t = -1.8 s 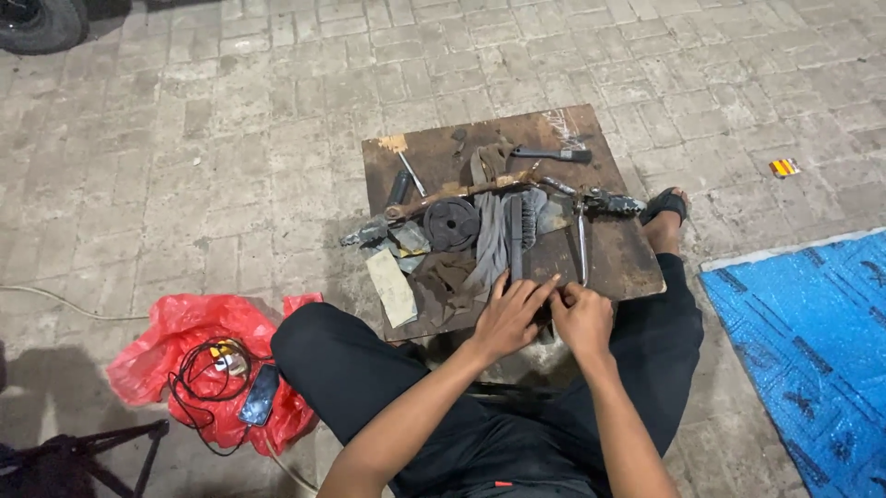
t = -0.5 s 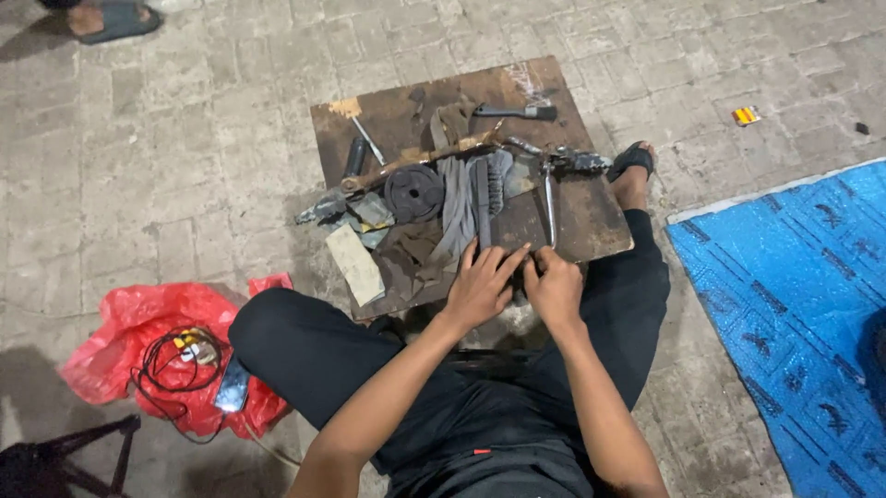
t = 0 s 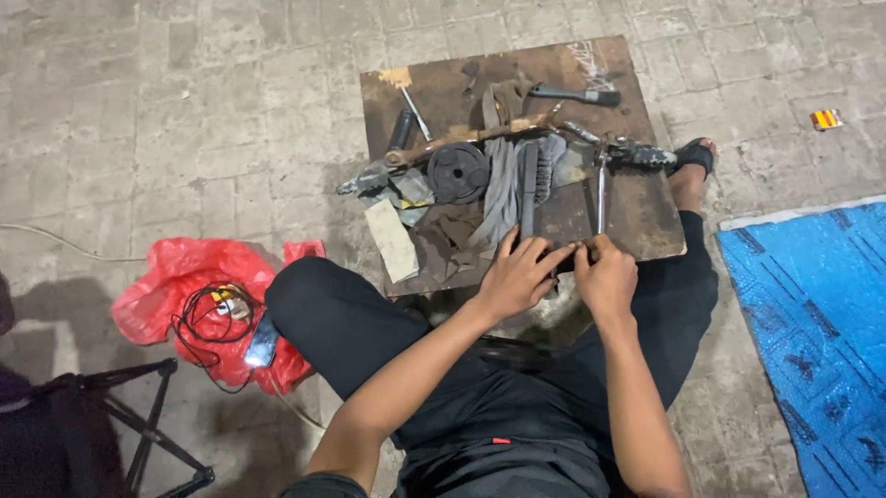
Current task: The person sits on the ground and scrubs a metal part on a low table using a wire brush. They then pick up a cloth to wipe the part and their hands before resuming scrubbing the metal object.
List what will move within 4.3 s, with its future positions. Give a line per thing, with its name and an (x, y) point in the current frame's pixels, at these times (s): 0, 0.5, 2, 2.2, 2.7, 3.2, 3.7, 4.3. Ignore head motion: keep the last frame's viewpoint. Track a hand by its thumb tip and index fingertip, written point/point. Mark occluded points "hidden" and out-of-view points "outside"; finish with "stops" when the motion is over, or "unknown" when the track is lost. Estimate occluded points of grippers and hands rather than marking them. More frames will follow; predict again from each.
small piece of sandpaper: (591, 252) (575, 260) hidden hidden hidden hidden hidden hidden
right hand: (586, 250)/(587, 253) (571, 256)/(571, 265) (584, 250)/(585, 257) (573, 258)/(576, 264) (591, 249)/(588, 254) (571, 261)/(571, 266) (582, 257)/(585, 261) (575, 259)/(576, 265)

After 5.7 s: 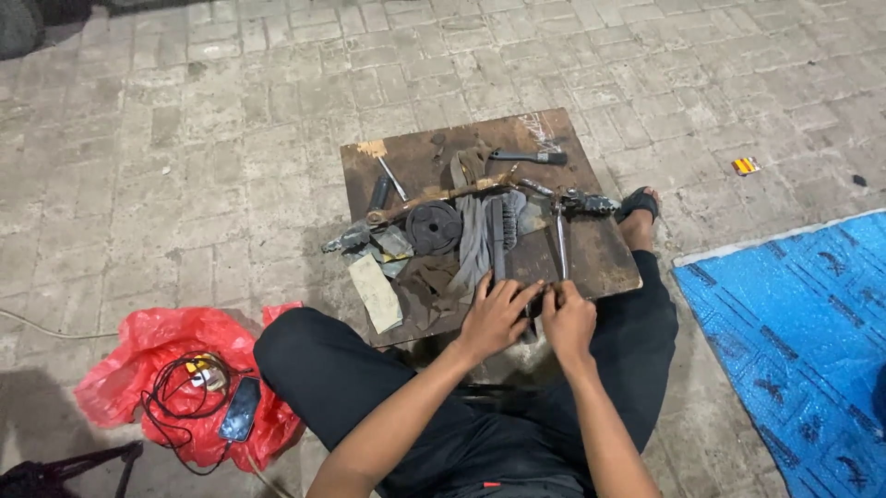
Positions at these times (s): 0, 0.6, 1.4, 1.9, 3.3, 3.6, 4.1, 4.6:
left hand: (524, 318)/(540, 282) (526, 314)/(542, 278) (523, 313)/(539, 277) (522, 315)/(538, 279) (526, 319)/(528, 265) (524, 321)/(532, 267) stops
right hand: (552, 295)/(554, 295) (557, 285)/(560, 287) (548, 287)/(550, 289) (551, 280)/(553, 284) (540, 286)/(541, 296) (534, 289)/(537, 296) (529, 300)/(533, 309) (527, 300)/(533, 309)

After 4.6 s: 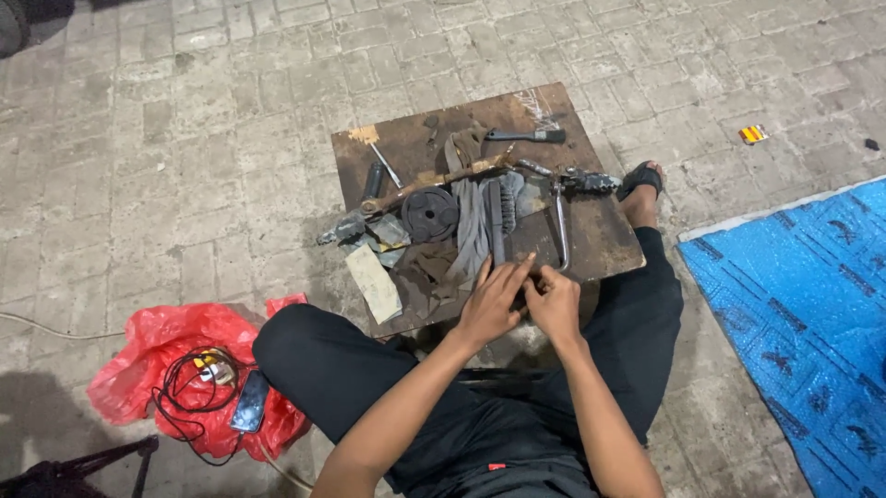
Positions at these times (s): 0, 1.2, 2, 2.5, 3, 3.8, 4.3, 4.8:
right hand: (528, 284)/(534, 293) (534, 294)/(530, 294) (537, 289)/(534, 287) (531, 298)/(533, 295) (535, 299)/(535, 297) (532, 301)/(533, 296) stops

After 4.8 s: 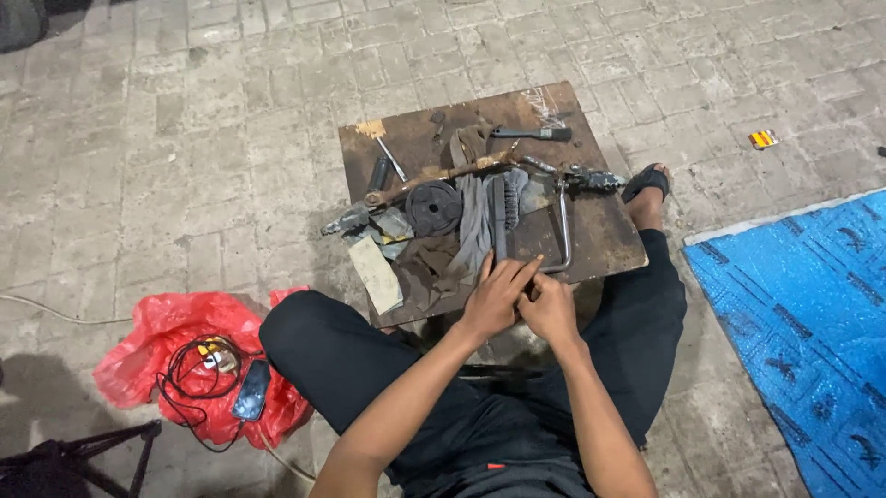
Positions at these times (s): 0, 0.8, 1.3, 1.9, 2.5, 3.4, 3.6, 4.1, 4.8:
small piece of sandpaper: (543, 285) (559, 283) (587, 276) hidden hidden hidden hidden hidden hidden
left hand: (516, 296)/(540, 258) (534, 299)/(545, 254) (534, 296)/(545, 254) (530, 294)/(542, 254) (528, 296)/(542, 252) (526, 297)/(539, 251) stops
right hand: (527, 291)/(525, 298) (548, 279)/(546, 273) (573, 265)/(577, 266) (543, 280)/(541, 273) (544, 282)/(540, 281) (545, 282)/(546, 283) (539, 282)/(543, 286) (542, 284)/(542, 280) (540, 275)/(537, 281)

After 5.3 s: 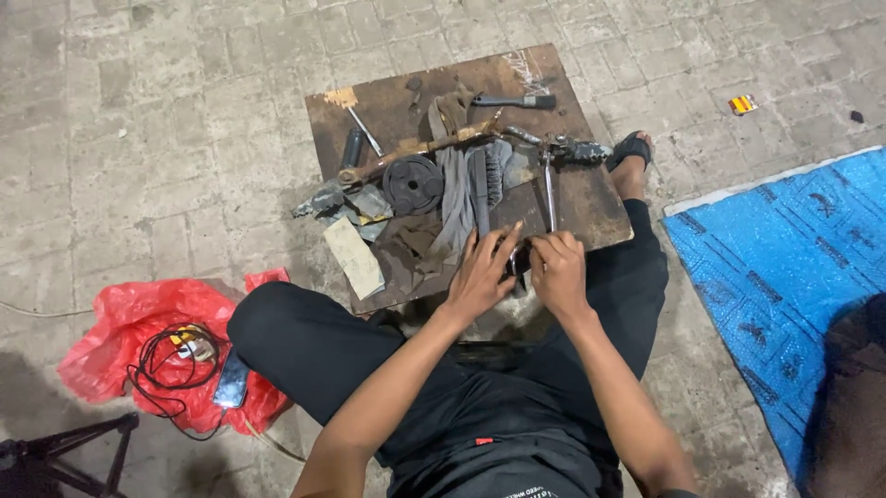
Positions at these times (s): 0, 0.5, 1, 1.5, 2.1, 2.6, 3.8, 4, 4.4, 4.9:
right hand: (536, 247)/(527, 245) (522, 255)/(512, 250) (528, 253)/(521, 245) (529, 252)/(522, 242) (519, 261)/(511, 253) (529, 252)/(520, 242) (527, 255)/(516, 245) (533, 251)/(525, 242) (532, 255)/(523, 245) (528, 255)/(517, 246)

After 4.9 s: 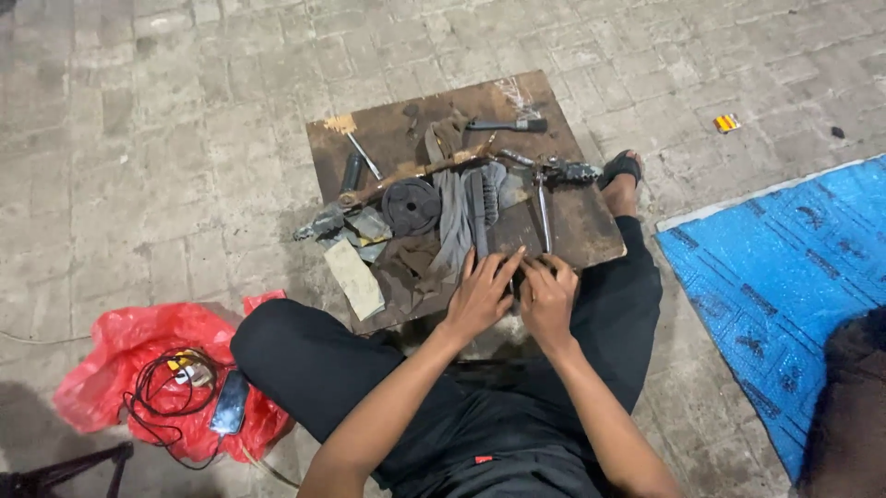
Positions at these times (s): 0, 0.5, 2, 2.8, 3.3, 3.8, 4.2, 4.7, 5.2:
bent chrome metal lever: (544, 224) (552, 219) (561, 233) (557, 237) (555, 237) (550, 225) (543, 221) stops
small piece of sandpaper: hidden hidden hidden hidden hidden (539, 271) (526, 263) (495, 269) (494, 260)
left hand: (509, 293)/(523, 249) (512, 292)/(528, 246) (522, 307)/(527, 268) (517, 317)/(536, 255) (515, 315)/(536, 251) (523, 309)/(536, 249) (468, 240)/(464, 228) (453, 280)/(442, 265) (462, 235)/(460, 241)
right hand: (528, 272)/(517, 263) (529, 273)/(518, 269) (549, 276)/(550, 277) (537, 284)/(535, 284) (534, 284)/(529, 286) (544, 275)/(541, 267) (531, 265)/(528, 263) (499, 268)/(493, 264) (500, 262)/(501, 257)

